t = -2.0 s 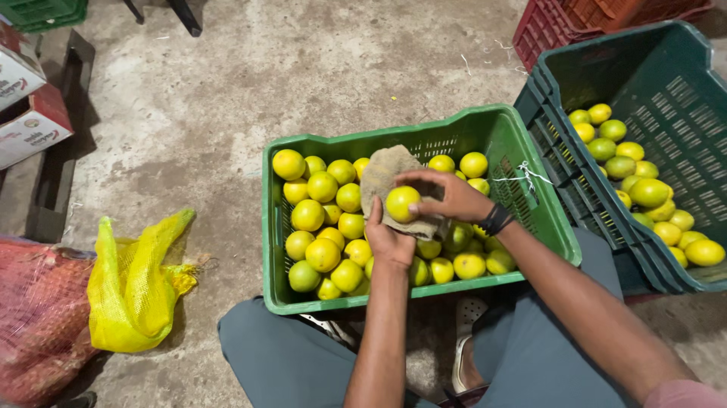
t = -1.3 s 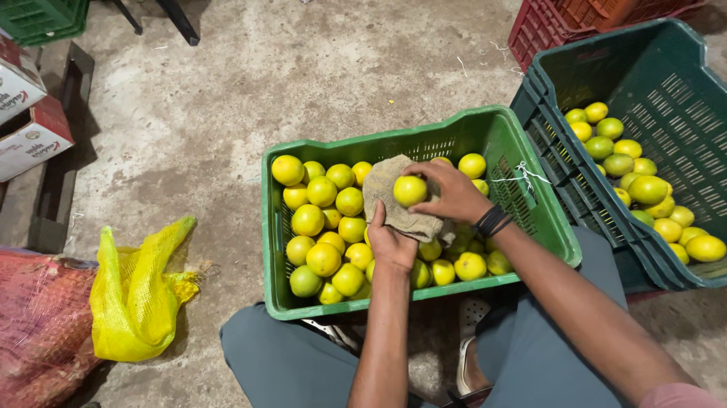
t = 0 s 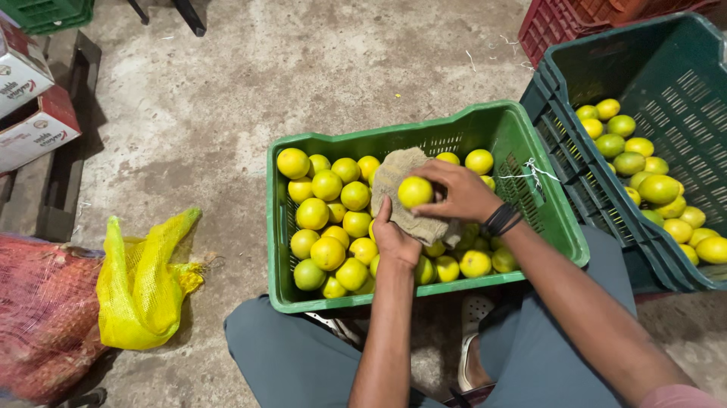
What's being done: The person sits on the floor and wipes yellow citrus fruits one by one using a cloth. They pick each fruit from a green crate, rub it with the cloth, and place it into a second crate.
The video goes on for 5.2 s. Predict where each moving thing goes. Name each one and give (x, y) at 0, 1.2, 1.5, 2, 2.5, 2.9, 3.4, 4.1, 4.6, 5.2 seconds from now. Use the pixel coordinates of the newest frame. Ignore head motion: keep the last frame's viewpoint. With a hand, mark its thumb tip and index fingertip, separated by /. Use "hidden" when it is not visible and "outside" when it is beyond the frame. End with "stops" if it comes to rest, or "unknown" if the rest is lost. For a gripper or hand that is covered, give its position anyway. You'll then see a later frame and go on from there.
yellow citrus fruit: (416, 194) (415, 203) (413, 189) (413, 199) (414, 199) (416, 184) (421, 174) (415, 195) (418, 190) (616, 138)
left hand: (385, 197)/(402, 183) (386, 191)/(405, 176) (386, 193)/(406, 176) (387, 195)/(406, 179) (387, 193)/(406, 178) (379, 193)/(393, 173) (375, 192)/(392, 171) (380, 195)/(397, 175) (381, 192)/(397, 173) (365, 199)/(383, 176)
right hand: (415, 214)/(411, 178) (419, 217)/(408, 180) (426, 196)/(417, 163) (421, 208)/(410, 171) (421, 216)/(412, 176) (419, 201)/(415, 160) (417, 197)/(419, 161) (420, 207)/(406, 173) (415, 212)/(407, 171) (489, 132)/(499, 108)

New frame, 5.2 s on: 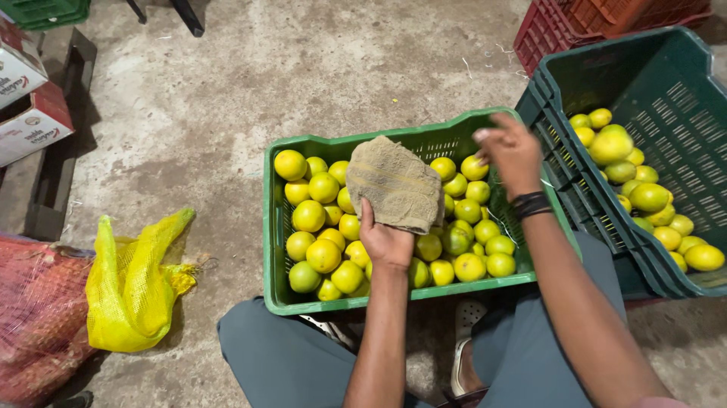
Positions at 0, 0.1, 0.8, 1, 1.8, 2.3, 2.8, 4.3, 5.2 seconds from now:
yellow citrus fruit: (443, 169) (443, 169) (438, 177) (441, 155) (405, 198) (403, 197) (402, 200) (413, 208) (410, 209)
left hand: (363, 200)/(381, 178) (360, 201)/(379, 179) (363, 201)/(379, 180) (368, 203)/(384, 185) (374, 197)/(393, 180) (373, 195)/(393, 178) (374, 194)/(395, 178) (383, 201)/(400, 187) (383, 198)/(402, 183)
right hand: (487, 137)/(497, 114) (450, 181)/(459, 152) (442, 188)/(435, 163) (436, 171)/(446, 143) (404, 213)/(399, 180) (408, 210)/(405, 177) (407, 211)/(401, 180) (414, 218)/(404, 184) (413, 223)/(401, 188)

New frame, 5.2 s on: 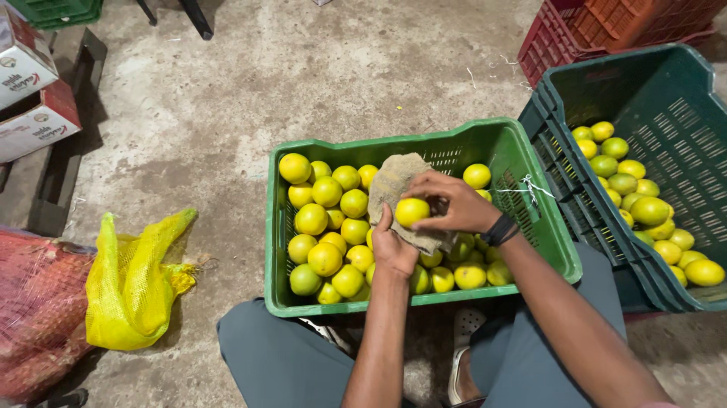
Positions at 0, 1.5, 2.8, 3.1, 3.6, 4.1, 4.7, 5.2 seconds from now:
beige wiping cloth: (402, 194) (400, 193) (400, 194) (402, 199) (408, 214) stops
yellow citrus fruit: (411, 213) (413, 213) (409, 210) (410, 206) (416, 197) (417, 203) (413, 199) (414, 189)
right hand: (414, 227)/(403, 192) (410, 229)/(400, 193) (416, 231)/(400, 192) (410, 224)/(402, 186) (414, 216)/(410, 177) (418, 222)/(407, 187) (412, 216)/(412, 182) (413, 214)/(411, 176)

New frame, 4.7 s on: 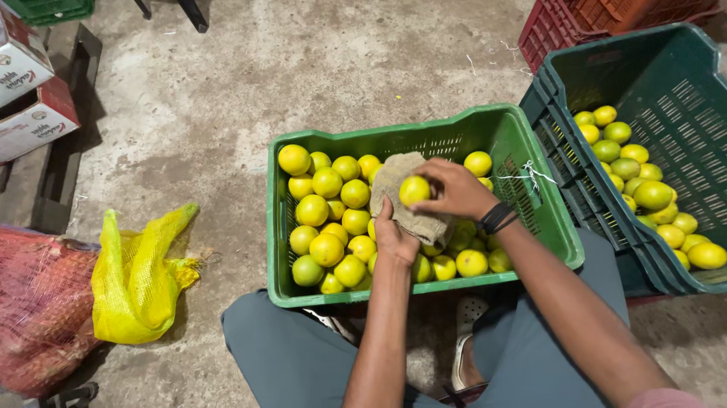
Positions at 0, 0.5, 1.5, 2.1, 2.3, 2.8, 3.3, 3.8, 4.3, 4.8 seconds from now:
yellow citrus fruit: (415, 192) (415, 181) (418, 179) (417, 191) (419, 191) (410, 200) (417, 202) (581, 106) hidden hidden
green citrus fruit: (461, 232) (461, 232) (461, 232) (461, 232) (461, 232) (461, 232) (461, 232) (461, 232) (461, 232) (440, 213)
left hand: (385, 196)/(405, 184) (385, 197)/(407, 183) (386, 197)/(407, 184) (386, 197)/(405, 184) (386, 197)/(406, 183) (382, 199)/(403, 184) (387, 195)/(407, 180) (384, 196)/(405, 181) (372, 200)/(389, 182) (366, 199)/(383, 179)
right hand: (414, 209)/(413, 175) (415, 206)/(413, 169) (415, 200)/(412, 165) (414, 213)/(410, 175) (417, 211)/(418, 174) (418, 214)/(411, 183) (417, 218)/(410, 179) (550, 114)/(600, 102) (450, 206)/(454, 182) (454, 252)/(449, 236)

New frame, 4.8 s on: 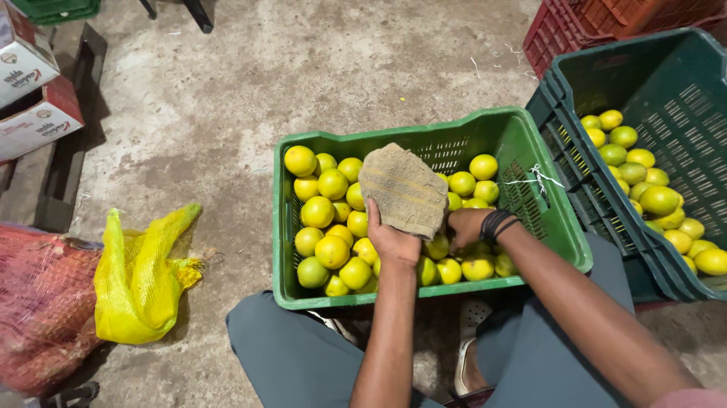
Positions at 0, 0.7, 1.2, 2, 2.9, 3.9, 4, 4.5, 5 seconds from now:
green citrus fruit: (446, 221) (414, 187) (417, 182) (415, 184) (423, 176) (421, 171) (414, 175) (416, 199) (418, 199)
left hand: (368, 200)/(385, 179) (383, 196)/(401, 181) (382, 195)/(401, 178) (384, 195)/(407, 179) (384, 195)/(405, 179) (381, 194)/(403, 177) (381, 194)/(402, 176) (386, 190)/(412, 176) (387, 195)/(408, 179)
right hand: (456, 252)/(451, 236) (421, 208)/(411, 169) (418, 203)/(418, 165) (420, 204)/(414, 168) (419, 192)/(426, 160) (422, 192)/(431, 157) (417, 198)/(424, 157) (417, 210)/(412, 190) (420, 215)/(406, 181)

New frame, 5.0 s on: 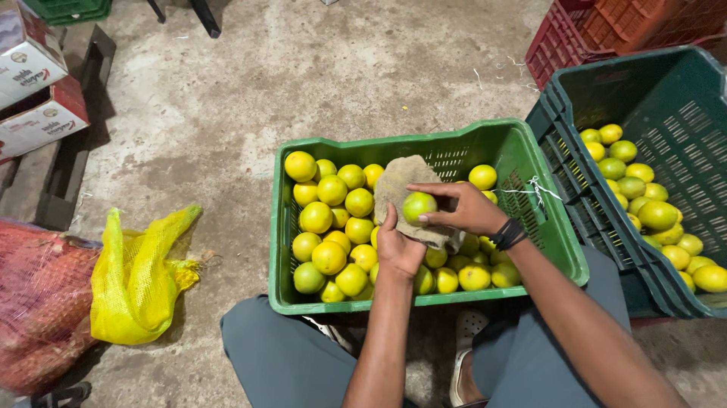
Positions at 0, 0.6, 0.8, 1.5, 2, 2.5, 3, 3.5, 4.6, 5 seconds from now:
beige wiping cloth: (411, 197) (404, 201) (402, 203) (407, 200) (398, 204) (404, 205) (413, 210) (413, 211) (417, 211) (419, 211)
green citrus fruit: (419, 209) (415, 201) (422, 193) (419, 207) (419, 195) (432, 197) (428, 185) (427, 187) (420, 207) (423, 211)
right hand: (421, 224)/(408, 189) (417, 196)/(419, 174) (417, 211)/(421, 175) (415, 208)/(410, 194) (420, 210)/(428, 181) (423, 214)/(425, 183) (413, 202)/(435, 167) (416, 208)/(421, 168) (419, 223)/(418, 189) (423, 221)/(419, 191)

